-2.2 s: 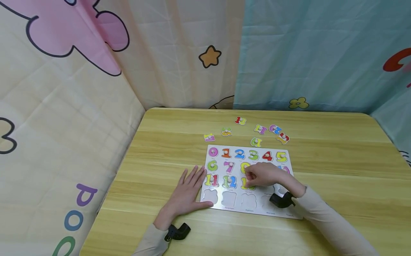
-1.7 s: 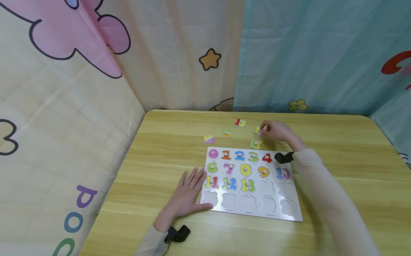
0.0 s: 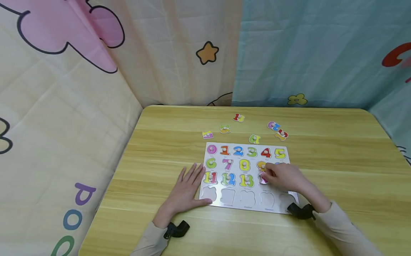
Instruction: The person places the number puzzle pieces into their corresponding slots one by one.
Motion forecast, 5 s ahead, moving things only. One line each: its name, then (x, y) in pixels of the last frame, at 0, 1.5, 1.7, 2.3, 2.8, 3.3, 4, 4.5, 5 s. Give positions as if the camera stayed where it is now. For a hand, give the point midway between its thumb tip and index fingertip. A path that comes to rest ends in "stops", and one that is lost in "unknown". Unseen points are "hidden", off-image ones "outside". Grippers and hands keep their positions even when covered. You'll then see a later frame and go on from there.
orange-red number 15 piece: (282, 134) (282, 134) (282, 134) (282, 134) (282, 134) (282, 134) (284, 136) (291, 159) (284, 183)
right hand: (267, 179) (264, 184) (264, 184) (265, 185) (264, 180) (270, 146) (285, 137) (294, 160) (286, 184)

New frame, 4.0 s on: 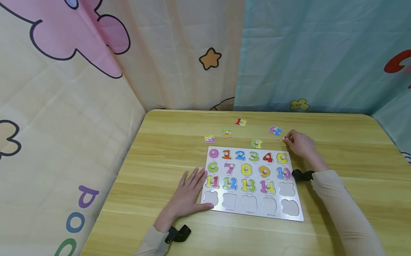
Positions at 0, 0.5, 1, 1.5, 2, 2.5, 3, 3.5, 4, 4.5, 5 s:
orange-red number 15 piece: (286, 140) (293, 163) (286, 187) stops
green-yellow number 16 piece: (227, 134) (227, 134) (227, 134) (227, 134) (227, 134) (227, 134) (227, 134) (226, 133) (225, 134) (213, 184) (212, 195)
right hand: (287, 141) (296, 164) (288, 189) (287, 190) (286, 190) (281, 185) (239, 144) (226, 133) (225, 135) (215, 185) (210, 199)

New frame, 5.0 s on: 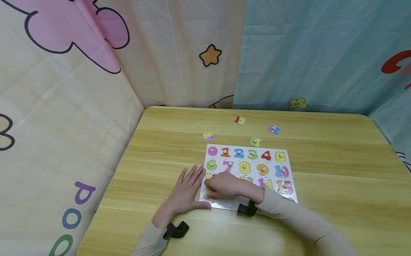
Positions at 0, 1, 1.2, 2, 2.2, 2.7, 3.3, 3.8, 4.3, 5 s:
yellow-purple number 17 piece: (209, 137) (209, 137) (209, 137) (207, 137) (207, 137) (209, 139) (225, 196) stops
right hand: (209, 197) (207, 199) (207, 198) (208, 136) (207, 135) (211, 140) (224, 197) stops

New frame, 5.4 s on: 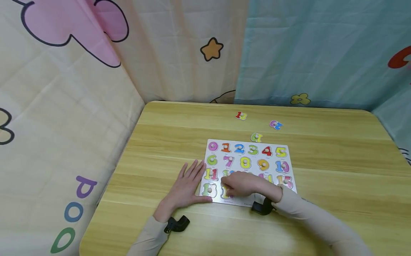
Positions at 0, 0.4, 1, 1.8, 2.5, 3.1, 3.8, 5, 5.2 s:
red-yellow number 18 piece: (241, 115) (241, 115) (241, 115) (241, 115) (241, 117) (246, 134) (250, 200) (248, 195) (248, 195)
right hand: (226, 194) (226, 195) (228, 194) (230, 147) (241, 118) (246, 135) (250, 202) (248, 198) (248, 198)

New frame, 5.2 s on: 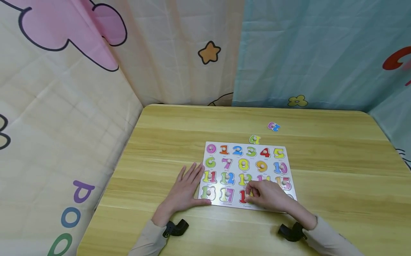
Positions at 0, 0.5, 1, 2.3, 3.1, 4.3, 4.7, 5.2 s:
yellow-green number 19 piece: (254, 139) (254, 139) (254, 140) (266, 197) stops
right hand: (246, 200) (259, 145) (255, 140) (268, 199) (263, 202) (265, 202) (275, 151) (273, 125)

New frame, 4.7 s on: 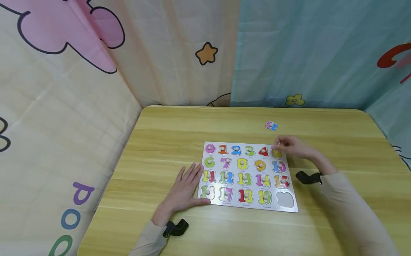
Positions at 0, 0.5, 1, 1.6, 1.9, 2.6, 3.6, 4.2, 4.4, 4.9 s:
blue-pink number 20 piece: (272, 126) (272, 126) (274, 129) (282, 146) (285, 173) (283, 199) stops
right hand: (273, 150) (271, 124) (275, 129) (285, 147) (286, 175) (287, 201) stops

